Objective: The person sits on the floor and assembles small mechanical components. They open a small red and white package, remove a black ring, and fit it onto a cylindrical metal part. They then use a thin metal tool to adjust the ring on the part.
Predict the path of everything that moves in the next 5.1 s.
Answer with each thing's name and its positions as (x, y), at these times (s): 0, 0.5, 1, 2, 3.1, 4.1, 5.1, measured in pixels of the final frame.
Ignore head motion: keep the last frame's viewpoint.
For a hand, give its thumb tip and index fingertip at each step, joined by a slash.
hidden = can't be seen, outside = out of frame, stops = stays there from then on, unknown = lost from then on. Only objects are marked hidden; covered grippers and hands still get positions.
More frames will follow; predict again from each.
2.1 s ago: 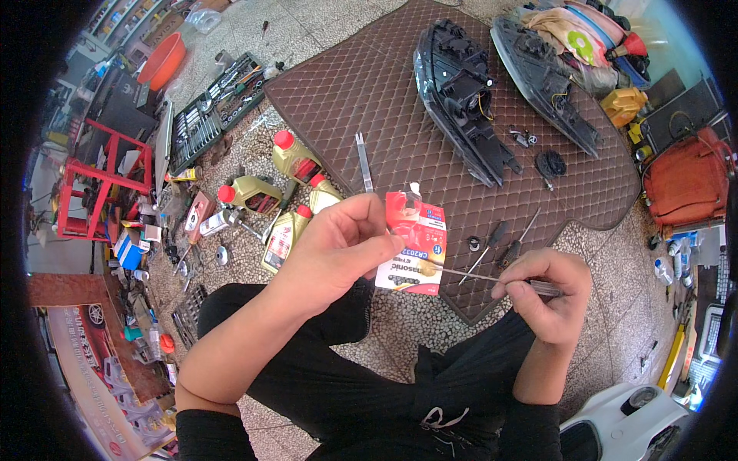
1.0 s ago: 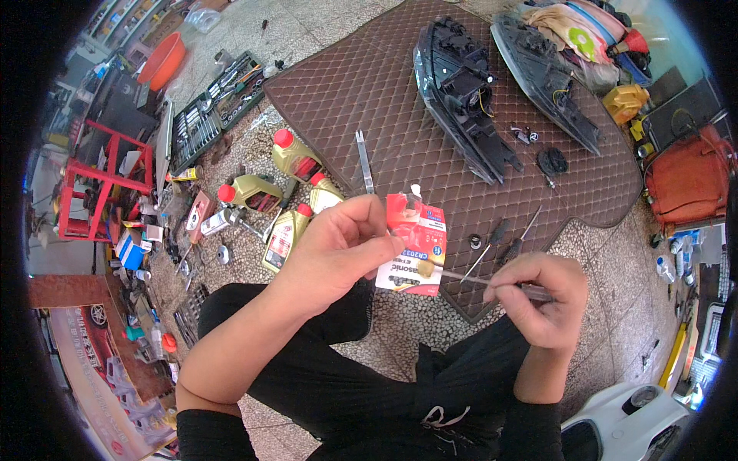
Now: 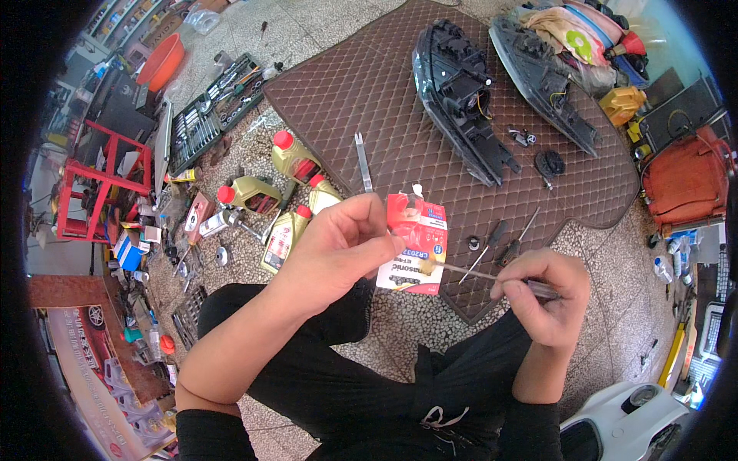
red and white battery card package: (414, 244) (415, 246) (418, 246) (420, 234) (410, 272) (413, 291) (410, 282)
small blue-handled screwdriver: (498, 279) (504, 279) (509, 277) (507, 266) (437, 290) (439, 302) (449, 314)
left hand: (405, 240)/(389, 241) (406, 240)/(390, 241) (403, 245)/(411, 214) (405, 233)/(411, 217) (406, 273)/(408, 265) (406, 287)/(406, 282) (403, 262)/(404, 257)
right hand: (504, 283)/(505, 281) (517, 277)/(514, 276) (518, 286)/(520, 274) (526, 264)/(514, 261) (450, 285)/(445, 290) (447, 297)/(445, 301) (455, 308)/(450, 313)

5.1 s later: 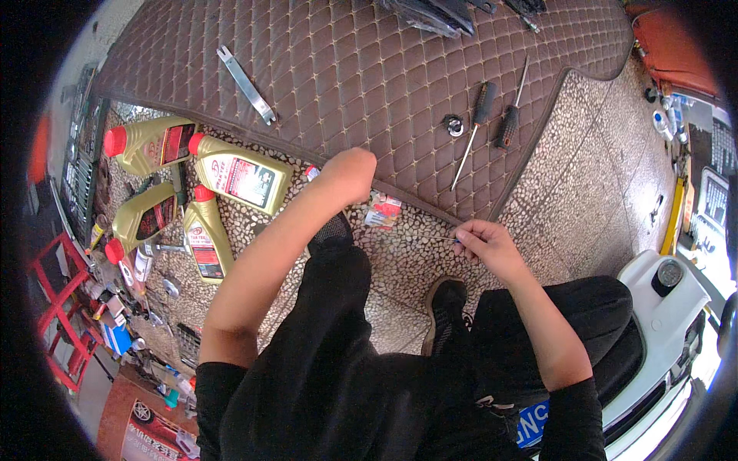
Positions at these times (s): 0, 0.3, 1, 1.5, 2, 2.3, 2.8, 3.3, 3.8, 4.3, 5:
small blue-handled screwdriver: (454, 241) (464, 239) (471, 228) (470, 228) (434, 194) (430, 165) (435, 137) (398, 245) (409, 240) (402, 242) (400, 233)
black plastic ring: (451, 120) (451, 120) (450, 127) (434, 114) (371, 137) (350, 162) (315, 196) (307, 194) (319, 190) (338, 189) (341, 189)
left hand: (361, 186)/(360, 177) (416, 156)/(421, 134) (441, 137)/(454, 121) (430, 127)/(437, 111) (378, 147)/(378, 126) (364, 178)/(361, 148) (333, 209)/(324, 177) (324, 206)/(314, 176) (328, 194)/(327, 173) (344, 198)/(343, 176) (347, 199)/(344, 176)
right hand: (459, 231)/(454, 238) (460, 234)/(455, 240) (462, 236)/(456, 242) (462, 236)/(454, 238) (452, 215)/(442, 209) (452, 167)/(455, 157) (460, 137)/(467, 125) (446, 239)/(450, 234) (441, 241)/(437, 232) (427, 243)/(427, 234) (426, 233)/(428, 223)

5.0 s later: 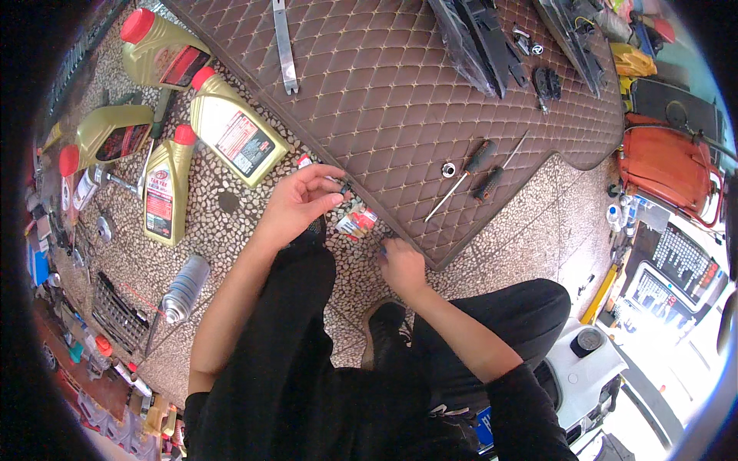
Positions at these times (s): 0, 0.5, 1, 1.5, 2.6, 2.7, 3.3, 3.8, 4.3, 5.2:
black plastic ring: (344, 188) (344, 188) (347, 193) (354, 160) (364, 171) (363, 166) (374, 165) (364, 169) (365, 166) (343, 141)
silver metal collar: (449, 169) (450, 171) (443, 187) (442, 202) (394, 189) (400, 185) (389, 194) (382, 200) (380, 202) (394, 187)
left hand: (338, 199)/(343, 176) (338, 201)/(343, 176) (337, 205)/(346, 177) (348, 161)/(356, 151) (372, 206)/(380, 172) (373, 204)/(380, 164) (380, 209)/(380, 163) (369, 207)/(368, 166) (368, 206)/(368, 165) (341, 155)/(341, 133)
right hand: (384, 253)/(388, 245) (444, 180)/(456, 164) (451, 196)/(439, 175) (464, 216)/(429, 183) (398, 203)/(401, 172) (404, 200)/(398, 172) (415, 200)/(383, 182) (400, 199)/(371, 188) (384, 215)/(376, 189) (388, 198)/(397, 181)

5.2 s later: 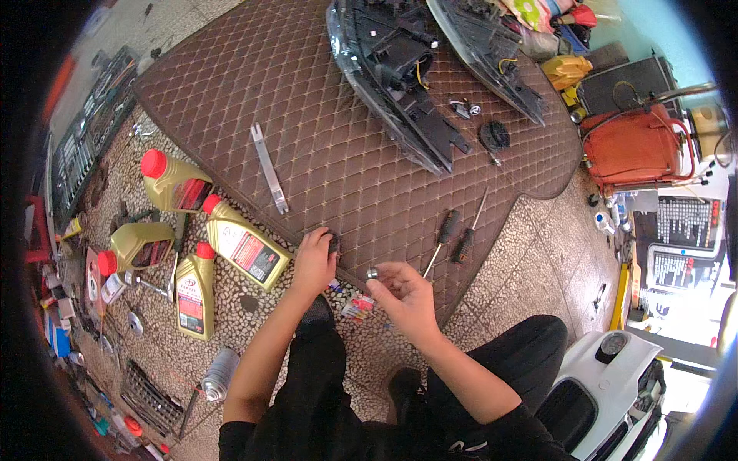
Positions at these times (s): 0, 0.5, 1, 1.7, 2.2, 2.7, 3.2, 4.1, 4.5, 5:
silver metal collar: (372, 274) (365, 270) (352, 265) (322, 252) (330, 251) (324, 265) (338, 283) (376, 305) (359, 296) (354, 299)
LED headlight bulb with cable and driver: (465, 108) (465, 108) (465, 108) (466, 114) (538, 112) (461, 216) (388, 235) (410, 256) (434, 268) (414, 283)
left hand: (334, 254)/(330, 236) (365, 295)/(364, 258) (351, 279)/(353, 253) (325, 266)/(327, 239) (331, 271)/(334, 238) (323, 286)/(332, 246) (340, 311)/(343, 259) (381, 323)/(373, 281) (365, 318)/(353, 273) (360, 321)/(351, 275)
right hand: (370, 283)/(376, 269) (368, 278)/(367, 268) (403, 223)/(402, 216) (473, 105)/(472, 106) (558, 111)/(550, 109) (519, 242)/(493, 218) (444, 266)/(397, 211) (424, 256)/(405, 237) (455, 274)/(428, 250) (426, 304)/(420, 258)

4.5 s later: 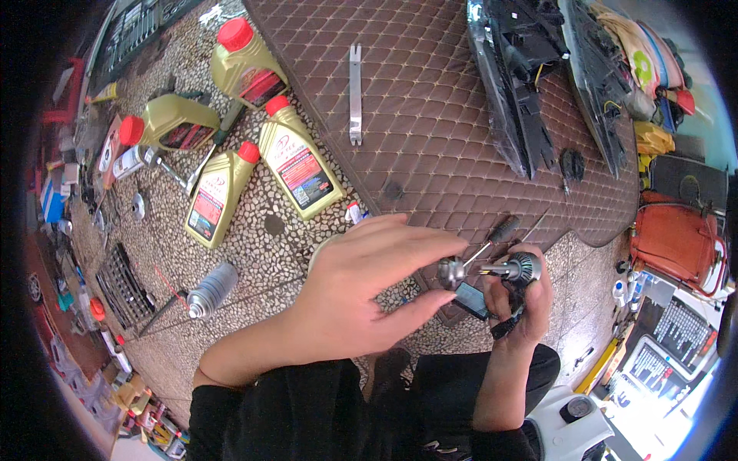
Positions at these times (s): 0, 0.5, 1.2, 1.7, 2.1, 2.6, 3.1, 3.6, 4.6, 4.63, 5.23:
silver metal collar: (450, 272) (442, 272) (447, 280) (447, 275) (450, 272) (452, 277) (449, 282) (441, 285) (436, 283) stops
LED headlight bulb with cable and driver: (518, 270) (520, 277) (506, 282) (497, 271) (498, 265) (489, 272) (483, 276) (469, 283) (465, 283) (464, 283) (461, 290)
left hand: (442, 298)/(457, 244) (435, 299)/(452, 245) (439, 309)/(457, 252) (439, 303)/(454, 250) (438, 295)/(460, 247) (438, 299)/(460, 251) (441, 308)/(459, 260) (433, 301)/(451, 263) (435, 305)/(445, 261) (436, 305)/(445, 261) (432, 308)/(443, 268)
right hand: (541, 285)/(509, 247) (510, 306)/(509, 254) (480, 313)/(491, 255) (483, 292)/(481, 260) (485, 283)/(480, 257) (462, 292)/(461, 274) (471, 286)/(452, 291) (468, 275)/(434, 290) (459, 290)/(436, 285) (459, 290)/(436, 285) (449, 295)/(438, 284)

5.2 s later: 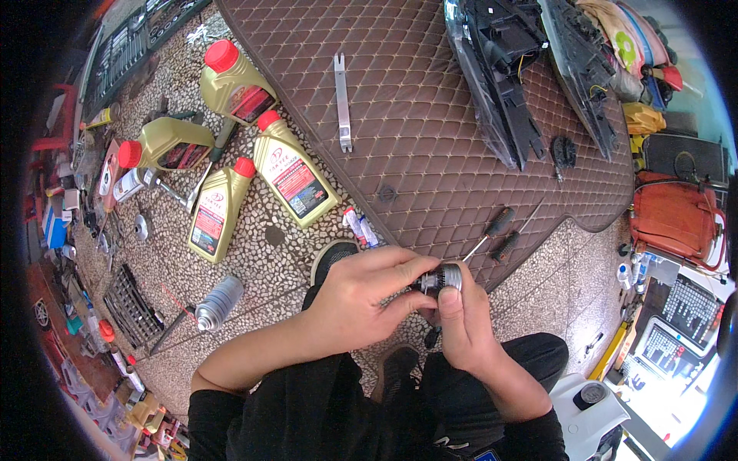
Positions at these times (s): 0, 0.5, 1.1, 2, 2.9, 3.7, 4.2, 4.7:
silver metal collar: (428, 282) (430, 275) (433, 283) (434, 281) (433, 284) (419, 241) (387, 204) (354, 212)
LED headlight bulb with cable and driver: (446, 280) (443, 272) (445, 278) (444, 275) (444, 277) (430, 237) (451, 208) (466, 205)
left hand: (428, 302)/(435, 262) (429, 295)/(436, 253) (435, 308)/(440, 260) (435, 306)/(439, 260) (441, 307)/(440, 259) (437, 260)/(422, 218) (405, 221)/(386, 184) (368, 226)/(355, 193)
right hand: (444, 288)/(434, 279) (454, 260)/(424, 293) (467, 255)/(422, 292) (462, 263)/(421, 259) (464, 270)/(416, 265) (454, 233)/(412, 223) (479, 207)/(446, 198) (473, 190)/(465, 198)

